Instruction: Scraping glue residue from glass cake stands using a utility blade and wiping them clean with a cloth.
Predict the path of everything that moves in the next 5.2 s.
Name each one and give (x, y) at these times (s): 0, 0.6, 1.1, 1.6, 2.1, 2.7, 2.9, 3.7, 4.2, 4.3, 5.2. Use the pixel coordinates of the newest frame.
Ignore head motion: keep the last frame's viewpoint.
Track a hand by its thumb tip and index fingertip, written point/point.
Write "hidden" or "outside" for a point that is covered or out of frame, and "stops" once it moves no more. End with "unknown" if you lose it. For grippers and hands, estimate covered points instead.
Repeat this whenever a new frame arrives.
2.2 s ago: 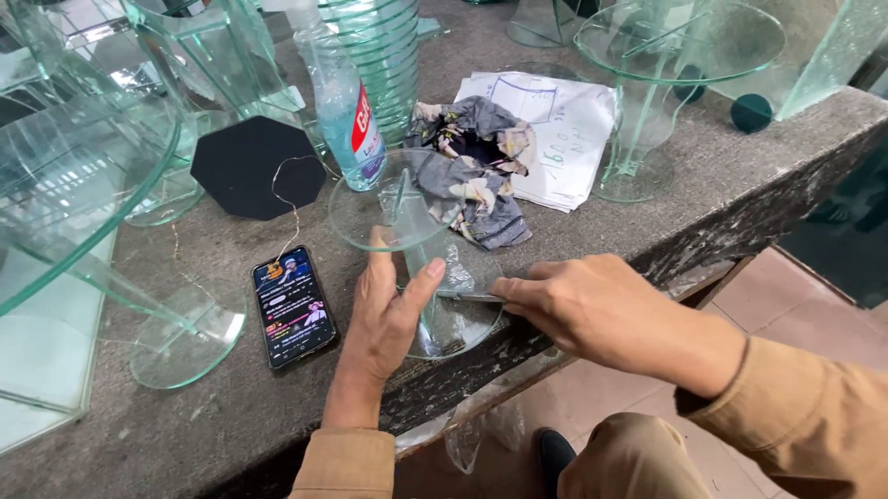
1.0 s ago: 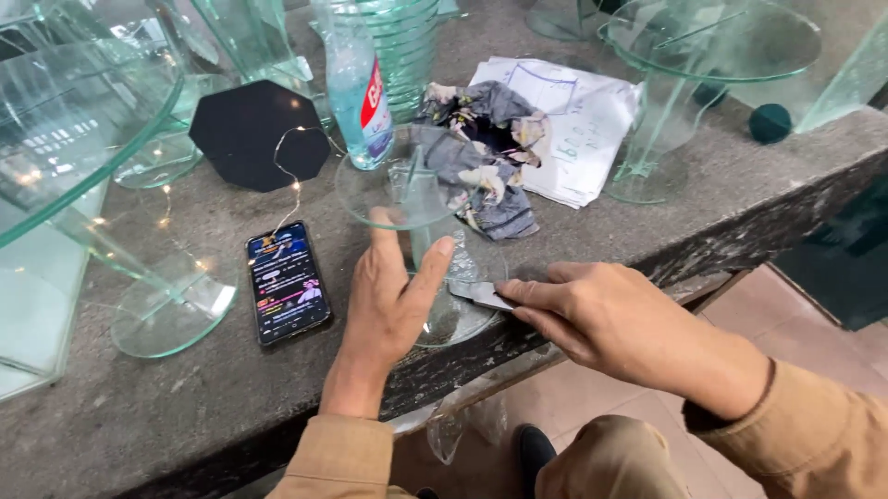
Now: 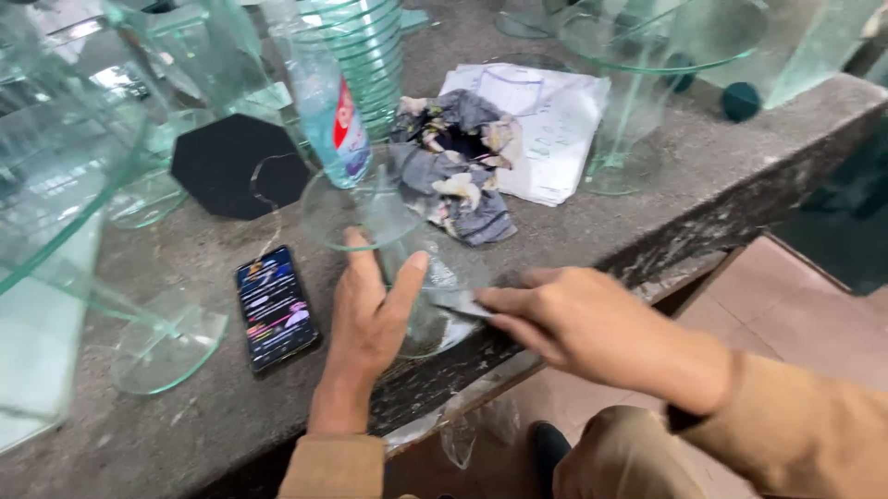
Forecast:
silver utility knife: (479, 305) (502, 307) (485, 303) (557, 293) (482, 297) (492, 316) (493, 301) (489, 321) (478, 289) (474, 294) (482, 285)
left hand: (418, 257)/(353, 220) (417, 261)/(358, 231) (418, 264)/(366, 233) (392, 255)/(393, 247) (386, 257)/(381, 242) (387, 255)/(389, 231) (382, 257)/(383, 238) (385, 254)/(384, 237) (384, 258)/(373, 232) (385, 257)/(375, 229) (379, 255)/(385, 223)
right hand: (496, 320)/(472, 299) (506, 320)/(481, 302) (495, 320)/(467, 315) (580, 298)/(599, 331) (500, 307)/(454, 278) (510, 332)/(465, 305) (507, 314)/(466, 287) (507, 334)/(465, 289) (528, 299)/(505, 294) (517, 293)/(501, 303) (498, 298)/(501, 302)

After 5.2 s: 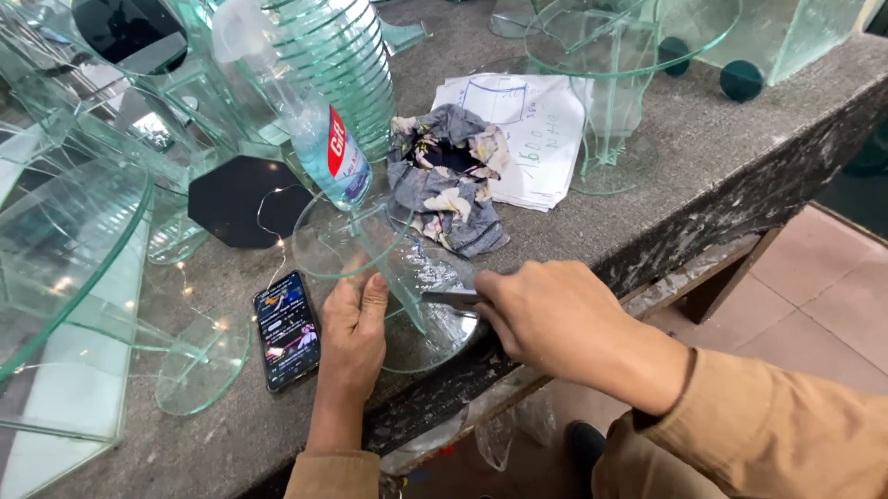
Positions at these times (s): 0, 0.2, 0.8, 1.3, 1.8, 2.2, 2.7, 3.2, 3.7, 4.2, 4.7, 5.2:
silver utility knife: (473, 301) (470, 303) (473, 319) (471, 320) (474, 315) (476, 306) (471, 312) (477, 320) (472, 312) (477, 322) (471, 321) (479, 327)
right hand: (487, 314)/(494, 316) (482, 311)/(490, 312) (490, 323)/(496, 327) (483, 319)/(499, 319) (477, 319)/(500, 321) (493, 314)/(503, 313) (489, 319)/(497, 321) (493, 326)/(502, 327) (490, 318)/(496, 319) (490, 329)/(500, 332) (479, 329)/(505, 326) (485, 334)/(514, 335)

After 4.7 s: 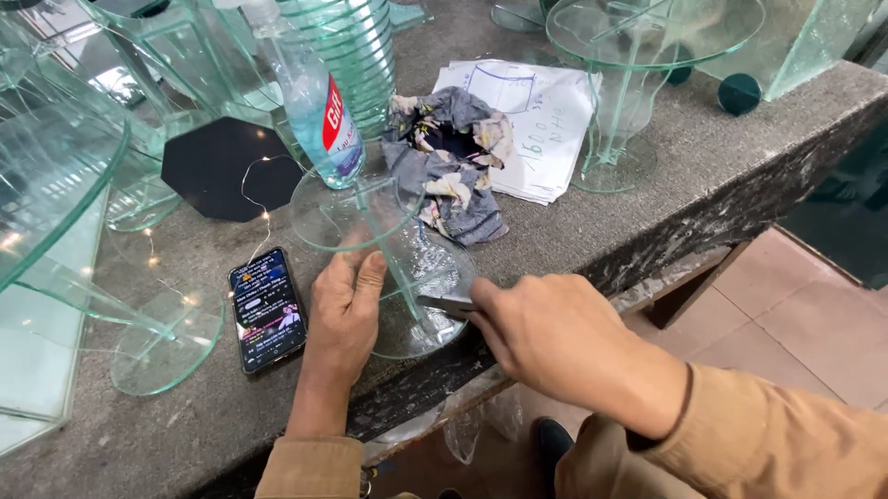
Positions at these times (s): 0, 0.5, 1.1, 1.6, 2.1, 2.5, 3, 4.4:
left hand: (380, 256)/(381, 231) (381, 257)/(381, 232) (380, 265)/(367, 261) (386, 263)/(393, 265) unknown
right hand: (475, 317)/(502, 316) (481, 322)/(510, 324) (478, 316)/(503, 313) (467, 328)/(495, 304) outside (497, 304)/(468, 282) (495, 309)/(472, 279) (488, 307)/(465, 280)

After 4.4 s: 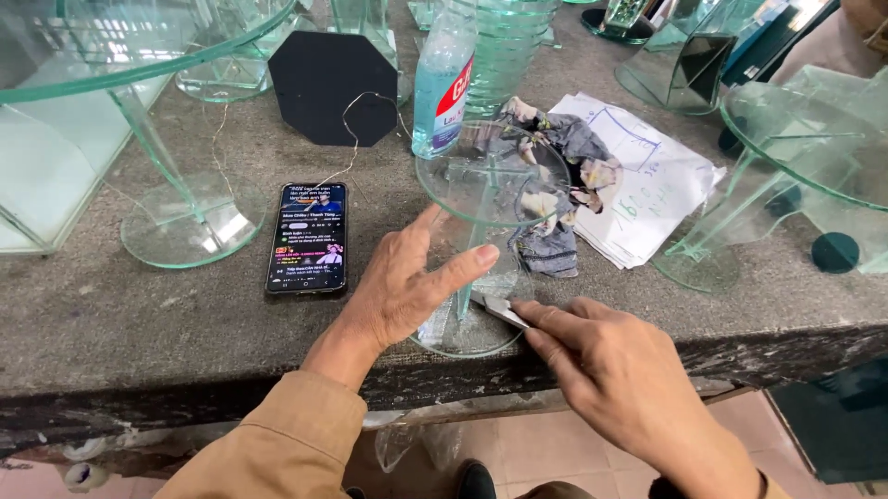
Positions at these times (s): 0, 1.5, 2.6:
silver utility knife: (513, 316) (517, 316) (550, 312)
left hand: (491, 249)/(484, 205) (487, 251)/(484, 208) (485, 252)/(454, 197)
right hand: (533, 337)/(515, 300) (531, 338)/(514, 299) (573, 339)/(556, 301)

